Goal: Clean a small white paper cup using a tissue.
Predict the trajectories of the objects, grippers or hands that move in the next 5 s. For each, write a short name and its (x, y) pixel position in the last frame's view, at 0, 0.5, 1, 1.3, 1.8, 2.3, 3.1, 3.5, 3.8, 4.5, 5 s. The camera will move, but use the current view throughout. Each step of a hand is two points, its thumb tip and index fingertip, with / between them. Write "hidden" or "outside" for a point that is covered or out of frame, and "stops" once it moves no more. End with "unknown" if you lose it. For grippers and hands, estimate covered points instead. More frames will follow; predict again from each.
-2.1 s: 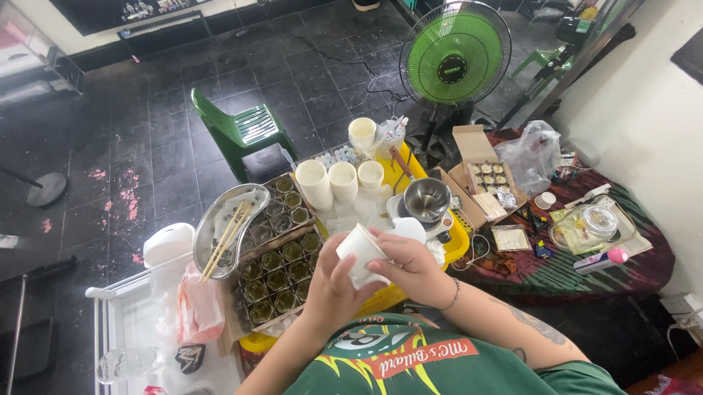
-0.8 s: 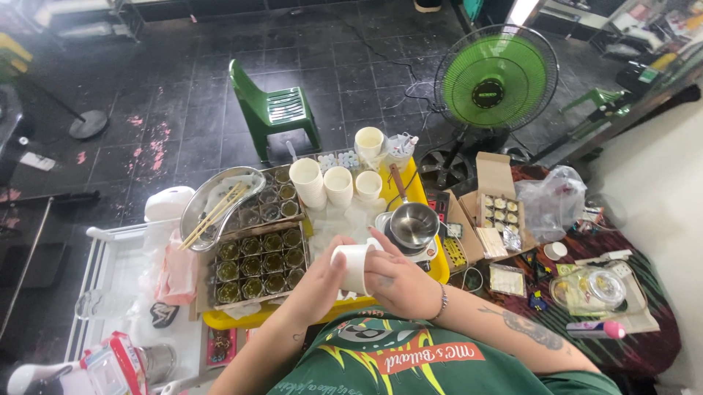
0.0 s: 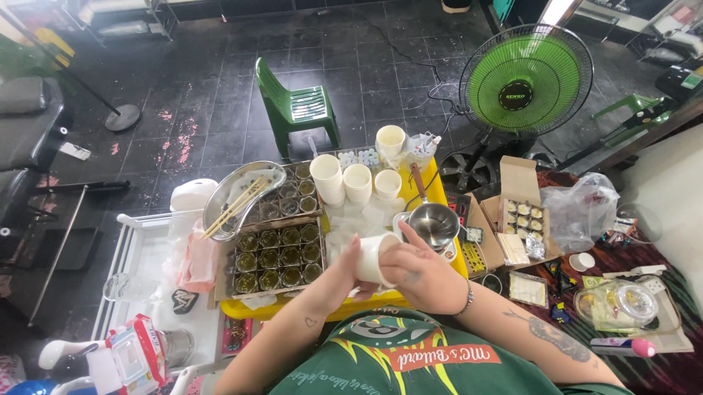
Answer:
small white paper cup: (376, 259) (354, 250) (363, 242) (354, 244) (357, 246) (358, 241) (360, 234) (366, 255) (372, 276) (366, 256) (375, 255)
crumpled white tissue: hidden hidden hidden hidden hidden hidden hidden (387, 229) (375, 253) (362, 222) (363, 218)
left hand: (351, 239)/(385, 260) (335, 242)/(359, 235) (369, 270)/(350, 227) (333, 227)/(367, 251) (366, 274)/(352, 226) (341, 248)/(356, 218) (372, 256)/(346, 219) (360, 252)/(363, 215) (367, 281)/(356, 267) (366, 251)/(369, 235) (370, 276)/(360, 267)
right hand: (395, 280)/(379, 274) (360, 287)/(348, 264) (374, 256)/(364, 246) (357, 272)/(349, 258) (359, 277)/(354, 255) (363, 257)/(357, 247) (369, 250)/(363, 227) (375, 270)/(375, 264) (388, 259)/(375, 256) (375, 234)/(368, 219) (385, 231)/(370, 219)

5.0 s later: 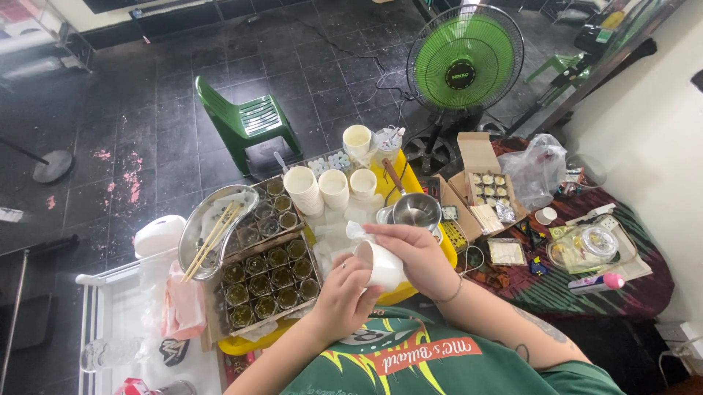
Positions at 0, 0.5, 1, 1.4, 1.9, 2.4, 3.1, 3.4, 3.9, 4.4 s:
small white paper cup: (380, 266) (371, 277) (382, 271) (397, 270) (416, 262) (334, 179) (342, 184) stops
small white paper cup: (362, 182) (362, 182) (362, 182) (362, 182) (362, 182) (362, 182) (362, 182) (368, 182) (373, 166) (399, 203)
crumpled white tissue: (358, 232) (357, 242) (345, 241) (369, 237) (388, 237) (457, 228) (476, 237) (482, 242) (475, 235) (401, 192)
left hand: (381, 289)/(371, 282) (374, 280)/(374, 259) (387, 297)/(386, 283) (394, 297)/(401, 283) (394, 279)/(401, 276) (345, 197)/(347, 184) (371, 198)/(376, 183) (370, 199)/(373, 194) (383, 180)/(380, 178) (392, 212)/(397, 204)
right hand: (383, 239)/(366, 230) (379, 276)/(365, 261) (381, 265)/(364, 247) (389, 281)/(382, 257) (420, 236)/(404, 234) (482, 228)/(473, 220) (499, 238)/(491, 231) (504, 245)/(499, 237) (496, 237)/(489, 228) (415, 213)/(408, 203)

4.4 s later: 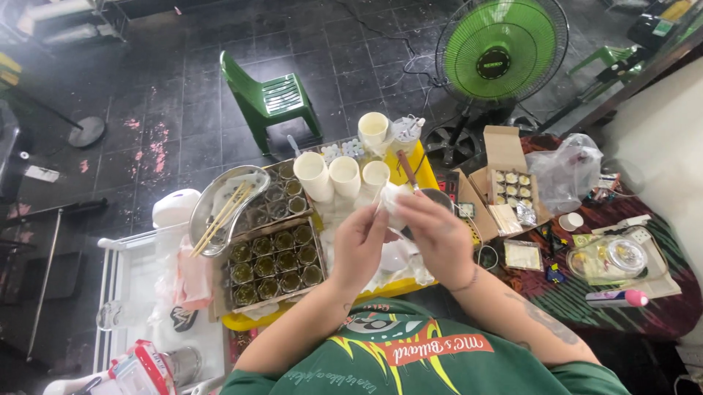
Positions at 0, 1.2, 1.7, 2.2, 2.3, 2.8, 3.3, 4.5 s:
small white paper cup: (389, 208) (378, 242) (382, 269) (392, 272) (393, 271) (401, 268) (403, 282) (355, 258)
crumpled white tissue: (394, 196) (376, 208) (365, 237) (369, 235) (366, 232) (374, 230) (369, 247) hidden
left hand: (385, 215)/(392, 207) (376, 265)/(379, 262) (390, 290)/(390, 266) (391, 297)/(390, 276) (390, 299)/(384, 283) (390, 299)/(384, 286) (395, 301)/(393, 306) (377, 280)/(355, 249)
right hand: (407, 220)/(399, 209) (391, 242)/(382, 218) (387, 256)/(376, 246) (394, 263)/(380, 245) (399, 255)/(381, 241) (407, 251)/(392, 239) (412, 248)/(388, 245) (401, 310)/(364, 262)

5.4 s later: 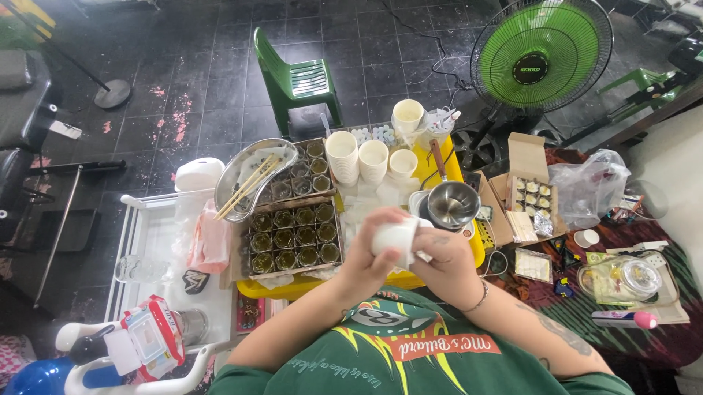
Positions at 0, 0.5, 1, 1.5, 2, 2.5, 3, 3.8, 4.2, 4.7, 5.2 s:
small white paper cup: (393, 242) (381, 252) (381, 232) (375, 221) (388, 220) (390, 230) (379, 233) (389, 250) (400, 219) (386, 138) (373, 147)
crumpled white tissue: (421, 225) hidden hidden hidden hidden hidden hidden hidden (469, 227) (488, 235) (485, 238)
left hand: (399, 249)/(398, 221) (365, 220)/(387, 225) (383, 256)/(376, 210) (364, 220)/(370, 200) (405, 247)/(373, 199) (360, 209)/(391, 210) (361, 245)/(383, 208) (390, 267)/(388, 232) (399, 238)/(395, 195) (396, 154)/(385, 140) (389, 155)/(367, 130)
right hand: (408, 260)/(408, 253) (390, 304)/(378, 266) (380, 291)/(373, 238) (382, 268)/(375, 240) (406, 241)/(395, 217) (408, 257)/(390, 247) (397, 268)/(380, 256) (409, 282)/(401, 265) (490, 232)/(485, 228) (504, 241)/(496, 233) (498, 245)/(493, 236)

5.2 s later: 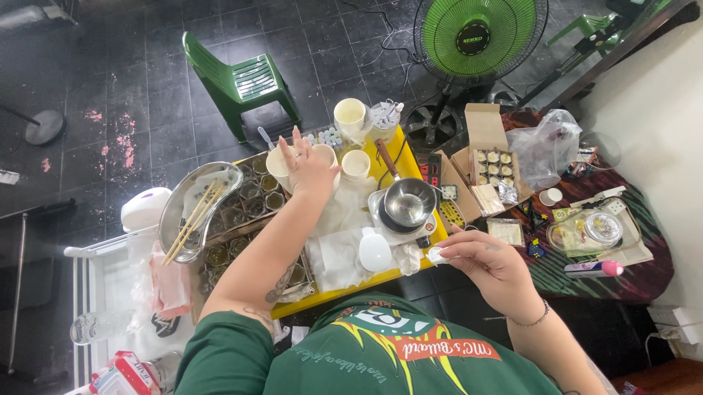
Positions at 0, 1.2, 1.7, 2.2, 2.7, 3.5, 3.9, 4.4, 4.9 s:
small white paper cup: (356, 165) (355, 160) (335, 198) (329, 255) (312, 288) (284, 289) (262, 297) (241, 301) (276, 301)
left hand: (338, 168)/(311, 145) (366, 174)/(361, 170) (353, 213)/(341, 216) (354, 283)/(313, 242) (340, 313)/(313, 291) (314, 313)/(287, 298) (260, 322)/(252, 281) (240, 306)/(234, 280) (258, 274)/(281, 275)
right hand: (450, 261)/(443, 254) (464, 255)/(456, 250) (450, 246)/(441, 238) (355, 274)/(341, 270) (346, 303)/(313, 296) (321, 355)/(294, 289) (283, 365)/(268, 312) (259, 344)/(238, 315) (306, 325)/(276, 314)

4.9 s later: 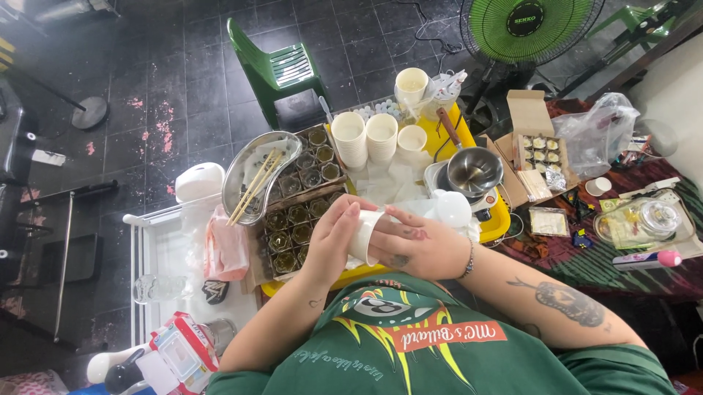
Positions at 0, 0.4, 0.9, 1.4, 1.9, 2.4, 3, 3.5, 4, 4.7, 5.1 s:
small white paper cup: (366, 236) (367, 215) (383, 207) (368, 217) (381, 242) (371, 220) (379, 231) (378, 234) (381, 231) (366, 250) (383, 220)
crumpled white tissue: hidden (477, 202) (483, 213) stops
white tissue sheet: hidden hidden hidden hidden hidden hidden (220, 218) (221, 218) (224, 229) (290, 193) (379, 162)
left hand: (351, 209)/(371, 212) (345, 190)/(366, 193) (360, 187)/(380, 188) (345, 205)/(361, 201) (343, 228)/(360, 206) (225, 222)/(225, 218) (212, 219)/(209, 220) (213, 221)/(209, 219) (208, 219)/(202, 218) (265, 211)/(262, 210) (346, 232)/(334, 191)
right hand: (392, 262)/(367, 249) (482, 214)/(484, 204) (494, 218)/(498, 214) (516, 207)/(516, 201) (379, 280)/(382, 203) (365, 248)/(376, 188) (369, 259)/(385, 198) (370, 262)/(384, 201) (374, 261)/(385, 201) (373, 284)/(343, 215) (383, 264)/(375, 188)

